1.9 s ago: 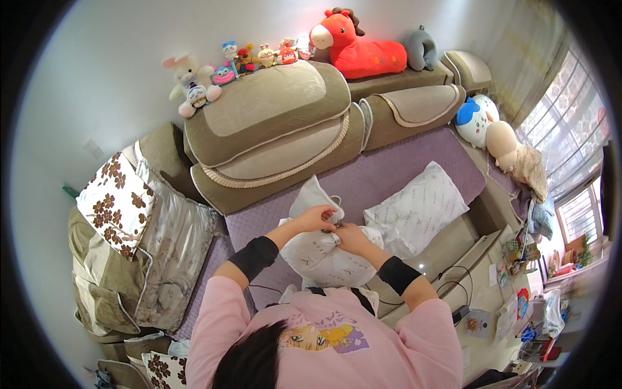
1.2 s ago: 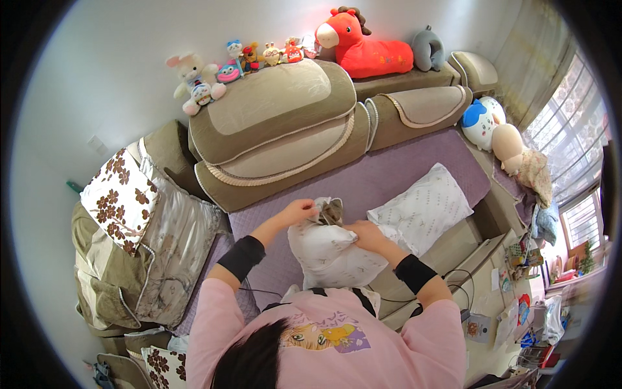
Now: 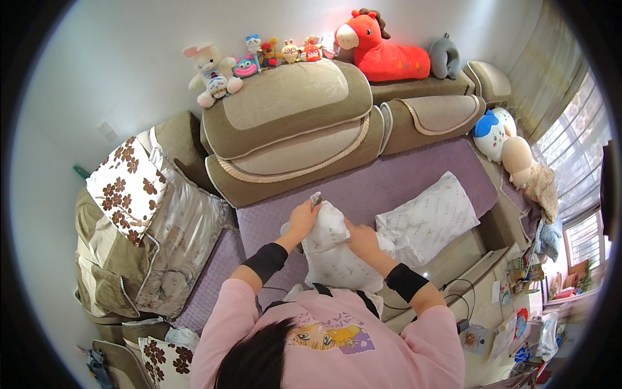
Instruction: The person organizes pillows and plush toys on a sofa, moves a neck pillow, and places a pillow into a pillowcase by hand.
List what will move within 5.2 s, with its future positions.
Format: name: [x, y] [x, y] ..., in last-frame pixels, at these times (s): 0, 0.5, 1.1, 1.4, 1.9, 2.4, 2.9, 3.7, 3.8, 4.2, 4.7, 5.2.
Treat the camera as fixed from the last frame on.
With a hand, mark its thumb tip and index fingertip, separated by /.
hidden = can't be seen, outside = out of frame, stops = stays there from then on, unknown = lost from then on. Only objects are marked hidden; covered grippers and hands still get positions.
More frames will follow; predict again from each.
white patterned pillow: [340, 255] [336, 269] [329, 266] [338, 257] [357, 244] [349, 228] [341, 250] [334, 251] [335, 251] [337, 249] [350, 257] [349, 251]
olive and beige pillowcase: [303, 216] [309, 219] [306, 222] [314, 209] [313, 198] [304, 212] [305, 226] [312, 216] [312, 218] [313, 213] [312, 215] [322, 204]
left hand: [321, 206]/[314, 206] [325, 207]/[319, 209] [319, 226]/[319, 221] [307, 225]/[301, 220] [336, 218]/[330, 229] [312, 266]/[317, 270] [294, 277]/[291, 275] [295, 246]/[296, 235] [294, 244]/[296, 236] [301, 229]/[301, 224] [336, 218]/[333, 215] [352, 207]/[345, 210]
right hand: [351, 238]/[348, 222] [327, 257]/[312, 237] [318, 249]/[313, 233] [334, 232]/[335, 222] [360, 207]/[355, 196] [318, 260]/[309, 241] [312, 280]/[305, 270] [338, 252]/[339, 235] [340, 255]/[340, 239] [347, 246]/[346, 236] [366, 221]/[375, 214] [356, 229]/[357, 227]

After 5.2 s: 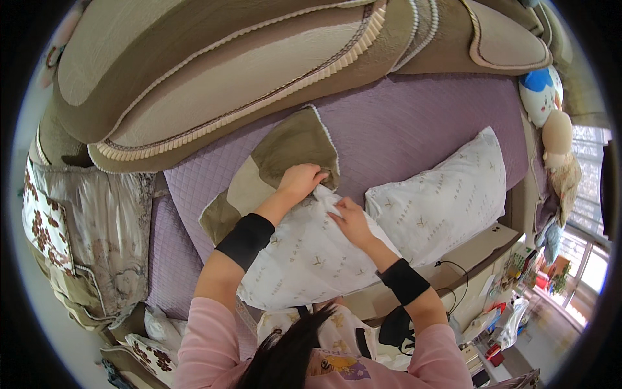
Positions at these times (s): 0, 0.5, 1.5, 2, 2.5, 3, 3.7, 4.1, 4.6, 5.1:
white patterned pillow: [316, 255] [317, 256] [310, 247] [303, 245] [288, 255] [314, 247] [303, 251] [314, 247] [310, 248] [300, 240]
olive and beige pillowcase: [272, 170] [281, 177] [290, 156] [293, 151] [292, 162] [282, 172] [281, 180] [279, 177] [279, 182] [272, 185]
left hand: [326, 176]/[314, 178] [341, 189]/[333, 187] [321, 171]/[317, 171] [313, 166]/[311, 163] [323, 181]/[322, 178] [326, 186]/[325, 181] [307, 207]/[307, 201] [310, 190]/[315, 178] [329, 196]/[327, 196] [348, 234]/[344, 205]
right hand: [329, 216]/[333, 210] [330, 209]/[334, 200] [337, 242]/[339, 234] [308, 218]/[329, 185] [286, 208]/[295, 193] [354, 242]/[368, 213] [321, 220]/[322, 200] [311, 238]/[320, 211] [309, 227]/[314, 210] [330, 174]/[337, 180]

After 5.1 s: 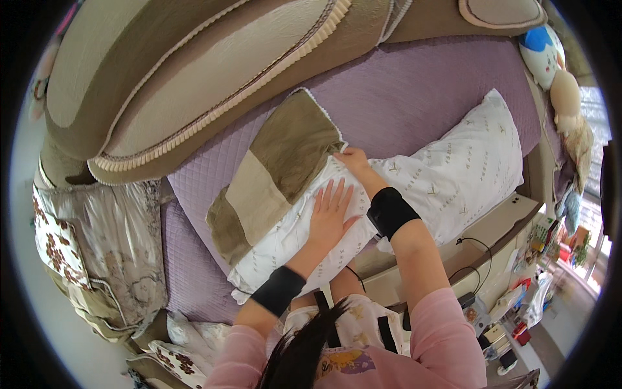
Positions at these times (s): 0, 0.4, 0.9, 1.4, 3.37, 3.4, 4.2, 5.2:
white patterned pillow: [306, 229] [310, 229] [311, 236] [296, 249] [286, 252] [289, 250] [294, 241] [316, 223]
olive and beige pillowcase: [274, 175] [277, 174] [288, 186] [282, 185] [259, 200] [259, 199] [254, 198] [269, 181]
left hand: [356, 217]/[348, 187] [351, 215]/[342, 187] [352, 254]/[353, 234] [237, 267]/[226, 255] [238, 247]/[236, 243] [239, 248]/[236, 243] [234, 257]/[235, 255] [305, 197]/[307, 184]
right hand: [333, 156]/[341, 162] [357, 162]/[362, 167] [376, 176]/[381, 179] [323, 221]/[314, 210] [265, 287]/[246, 277] [267, 283]/[249, 274] [267, 267]/[254, 260] [518, 354]/[531, 340]

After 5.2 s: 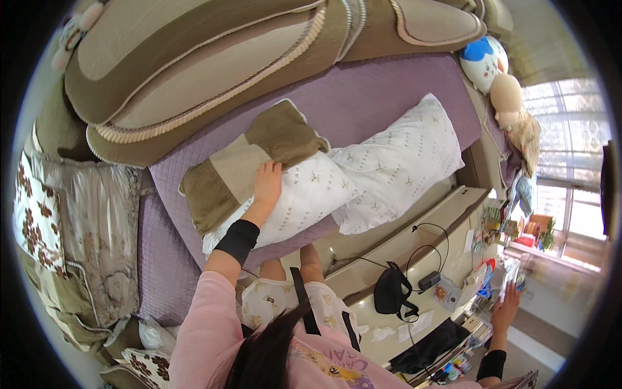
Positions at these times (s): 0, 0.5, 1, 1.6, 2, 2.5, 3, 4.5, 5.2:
white patterned pillow: [287, 199] [294, 199] [291, 207] [293, 200] [293, 187] [248, 165] [251, 170] [242, 172] [278, 156]
olive and beige pillowcase: [248, 163] [256, 156] [269, 158] [269, 151] [261, 137] [181, 119] [199, 156] [211, 164] [211, 168]
left hand: [278, 176]/[279, 166] [276, 169]/[273, 169] [286, 189]/[283, 186] [311, 167]/[312, 156] [298, 135]/[290, 137] [178, 121]/[184, 125] [204, 209]/[206, 213] [222, 199]/[224, 201] [235, 206]/[240, 207]
right hand: [499, 296]/[507, 280] [364, 192]/[368, 174] [312, 186]/[318, 188] [323, 184]/[326, 182] [315, 186]/[311, 185] [274, 173]/[271, 145] [269, 208]/[244, 191] [269, 199]/[238, 190] [268, 191]/[246, 182]

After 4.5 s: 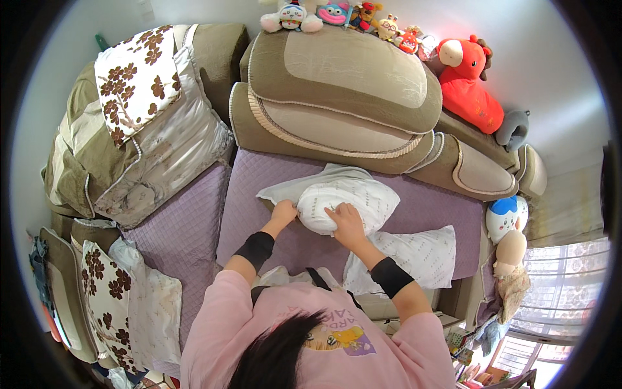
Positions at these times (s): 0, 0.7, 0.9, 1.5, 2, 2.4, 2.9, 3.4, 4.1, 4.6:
white patterned pillow: [348, 202] [357, 209] [353, 211] [357, 209] [352, 207] [364, 207] [356, 206] [347, 206] [329, 212] [324, 210]
olive and beige pillowcase: [306, 185] [312, 187] [313, 184] [316, 181] [311, 181] [318, 183] [310, 180] [302, 213] [293, 223] [296, 220]
left hand: [296, 210]/[295, 212] [310, 219]/[312, 222] [298, 213]/[301, 216] [310, 218]/[309, 220] [294, 209]/[297, 212] [324, 219]/[326, 224] [304, 211]/[307, 215] [271, 220]/[274, 224] [253, 236]/[256, 240] [233, 230]/[234, 235]
right hand: [339, 228]/[328, 210] [330, 226]/[320, 212] [329, 231]/[321, 211] [334, 226]/[328, 212] [332, 230]/[330, 213] [336, 218]/[336, 211] [326, 226]/[330, 204] [320, 231]/[312, 220] [309, 240]/[303, 224] [374, 194]/[380, 193]

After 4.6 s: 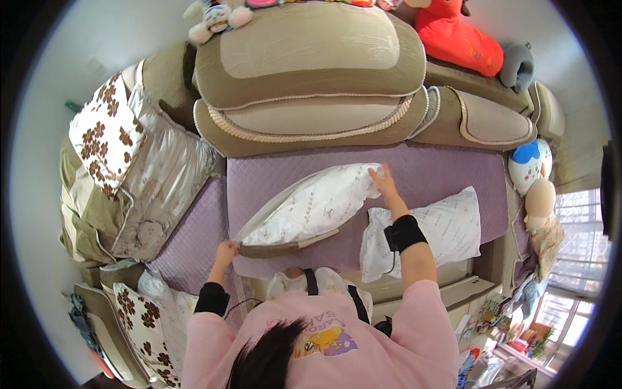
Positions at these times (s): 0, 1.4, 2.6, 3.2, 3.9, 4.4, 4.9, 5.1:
white patterned pillow: [313, 206] [311, 233] [315, 225] [308, 233] [318, 237] [326, 240] [289, 211] [289, 216]
olive and beige pillowcase: [294, 219] [302, 213] [304, 212] [298, 215] [309, 213] [314, 221] [294, 224] [291, 221]
left hand: [234, 245]/[236, 249] [335, 244]/[344, 238] [323, 259]/[329, 234] [344, 239]/[354, 220] [338, 252]/[348, 237] [280, 285]/[270, 276] [201, 238]/[203, 238] [196, 227]/[195, 226]
right hand: [365, 174]/[375, 169] [345, 209]/[346, 217] [367, 196]/[370, 205] [367, 196]/[369, 205] [382, 195]/[386, 204] [392, 196]/[393, 200] [400, 171]/[404, 179] [396, 189]/[403, 196]

